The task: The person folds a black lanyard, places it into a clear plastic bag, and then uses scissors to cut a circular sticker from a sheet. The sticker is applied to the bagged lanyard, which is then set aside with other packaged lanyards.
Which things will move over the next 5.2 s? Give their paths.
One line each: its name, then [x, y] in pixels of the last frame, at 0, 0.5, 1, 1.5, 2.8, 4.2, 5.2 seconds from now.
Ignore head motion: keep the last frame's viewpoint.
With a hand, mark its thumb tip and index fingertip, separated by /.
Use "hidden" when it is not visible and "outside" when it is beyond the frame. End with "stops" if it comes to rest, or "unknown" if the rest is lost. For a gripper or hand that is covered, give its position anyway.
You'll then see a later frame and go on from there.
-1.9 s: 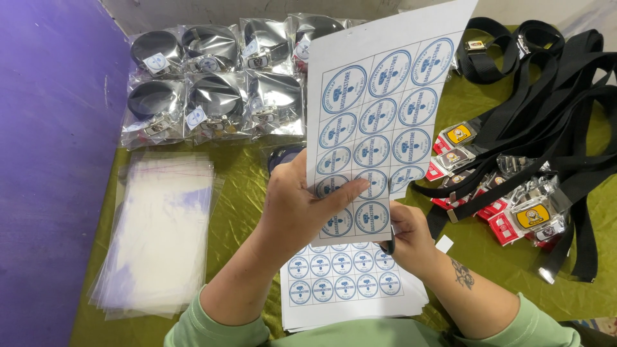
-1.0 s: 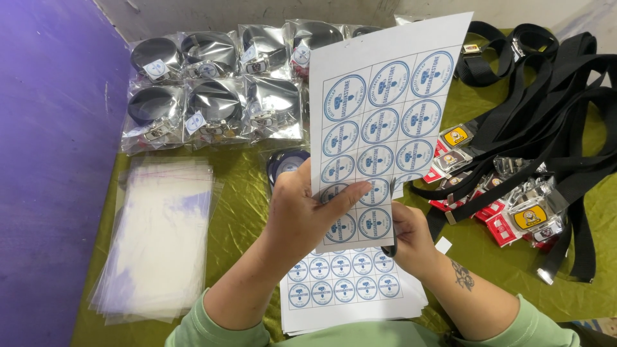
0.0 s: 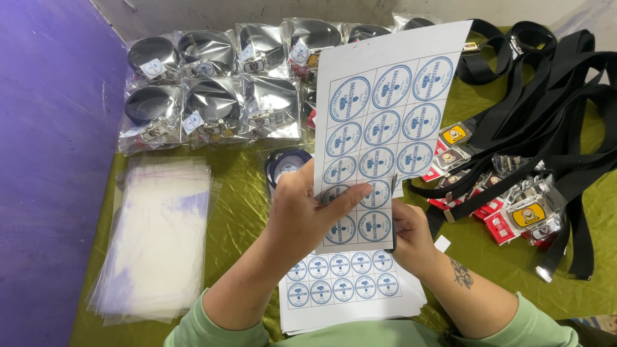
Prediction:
white sheet of round blue stickers: [379, 141] [352, 145] [349, 147] [358, 155] [356, 157] [355, 157] [358, 167]
left hand: [370, 184]/[349, 174] [344, 174]/[328, 162] [348, 170]/[329, 158] [352, 176]/[334, 166] [357, 177]/[338, 170] [351, 183]/[334, 161] [353, 189]/[340, 164]
right hand: [363, 222]/[361, 210] [355, 228]/[357, 221] [352, 229]/[356, 224] [354, 231]/[356, 223] [353, 227]/[353, 215] [359, 230]/[354, 211] [358, 231]/[354, 214]

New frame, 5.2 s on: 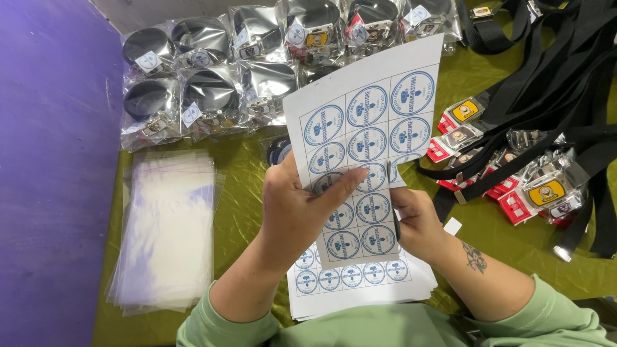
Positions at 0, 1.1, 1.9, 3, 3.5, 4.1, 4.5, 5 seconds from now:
white sheet of round blue stickers: [363, 151] [366, 156] [369, 162] [376, 172] [378, 174] [330, 205] [313, 227] [315, 223]
black-handled scissors: [394, 209] [398, 209] [397, 207] [401, 206] [403, 207] [383, 219] [375, 231] [376, 230]
left hand: [359, 175]/[344, 149] [360, 177]/[346, 157] [363, 182]/[347, 157] [369, 188]/[356, 161] [371, 190]/[357, 162] [293, 172]/[271, 115] [304, 206]/[293, 175] [305, 199]/[293, 180]
right hand: [368, 216]/[364, 199] [370, 215]/[364, 205] [370, 212]/[367, 206] [372, 213]/[365, 200] [374, 212]/[368, 201] [374, 228]/[368, 217] [368, 239]/[370, 236] [368, 239]/[372, 234]

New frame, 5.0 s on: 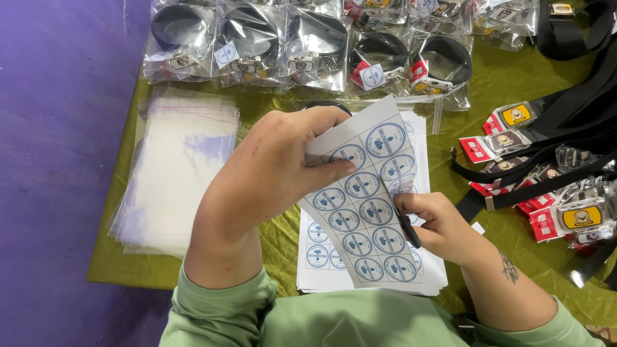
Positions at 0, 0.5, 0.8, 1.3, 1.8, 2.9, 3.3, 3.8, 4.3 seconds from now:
white sheet of round blue stickers: [361, 198] [358, 198] [360, 197] [363, 201] [367, 211] [374, 229] [377, 225] stops
left hand: [353, 170]/[347, 147] [354, 176]/[355, 143] [355, 174]/[360, 142] [360, 176]/[363, 148] [364, 183]/[368, 147] [375, 195]/[378, 160] [379, 188]/[375, 164] [376, 181]/[342, 187] [381, 181]/[344, 187]

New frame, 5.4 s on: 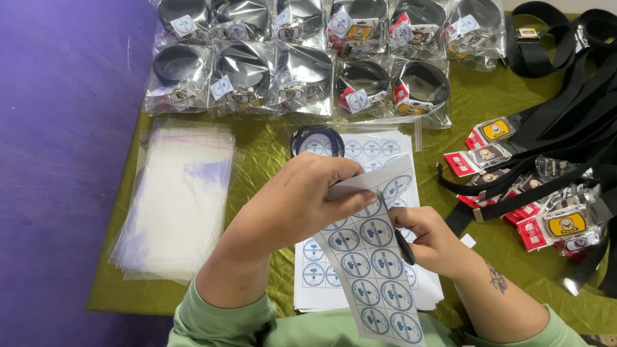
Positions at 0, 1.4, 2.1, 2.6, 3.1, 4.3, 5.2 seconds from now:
white sheet of round blue stickers: [368, 250] [367, 262] [366, 260] [368, 263] [368, 264] [307, 170] [340, 212]
black-handled scissors: [398, 235] [395, 237] [394, 238] [395, 238] [394, 237] [382, 207] [409, 192]
strip of round blue stickers: hidden hidden hidden hidden hidden [343, 151] [350, 166]
left hand: [372, 197]/[338, 204] [363, 211]/[394, 185] [364, 212]/[399, 182] [364, 215]/[401, 187] [363, 214]/[403, 188] [305, 158]/[327, 123] [293, 193]/[286, 158]
right hand: [385, 242]/[383, 237] [384, 242]/[399, 245] [383, 242]/[390, 241] [383, 242]/[394, 240] [383, 240]/[393, 240] [394, 219]/[397, 196] [404, 192]/[414, 183]

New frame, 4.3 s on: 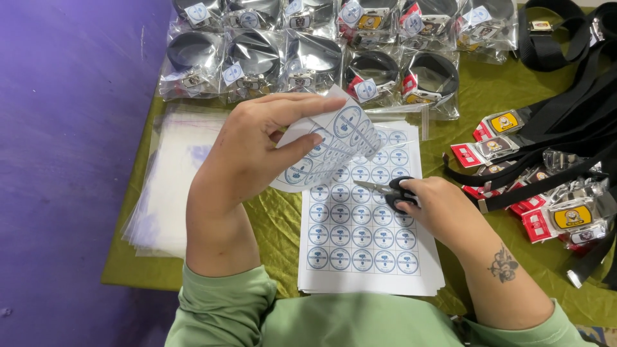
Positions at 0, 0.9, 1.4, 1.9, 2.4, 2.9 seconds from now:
white sheet of round blue stickers: [318, 149] [349, 194] [352, 234] stops
black-handled scissors: [389, 192] [417, 177] [405, 178] [403, 191] stops
strip of round blue stickers: [355, 130] [360, 148] [352, 189] [349, 189] [339, 163] [376, 174]
left hand: [317, 137]/[340, 101] [303, 173]/[298, 139] [313, 202]/[308, 175] [309, 201]/[308, 176] [348, 181]/[290, 123] [363, 209]/[373, 162]
right hand: [400, 208]/[404, 186] [411, 181]/[422, 173] [422, 168]/[415, 163] [379, 197]/[372, 175] [359, 211]/[358, 203] [417, 152]/[416, 146]

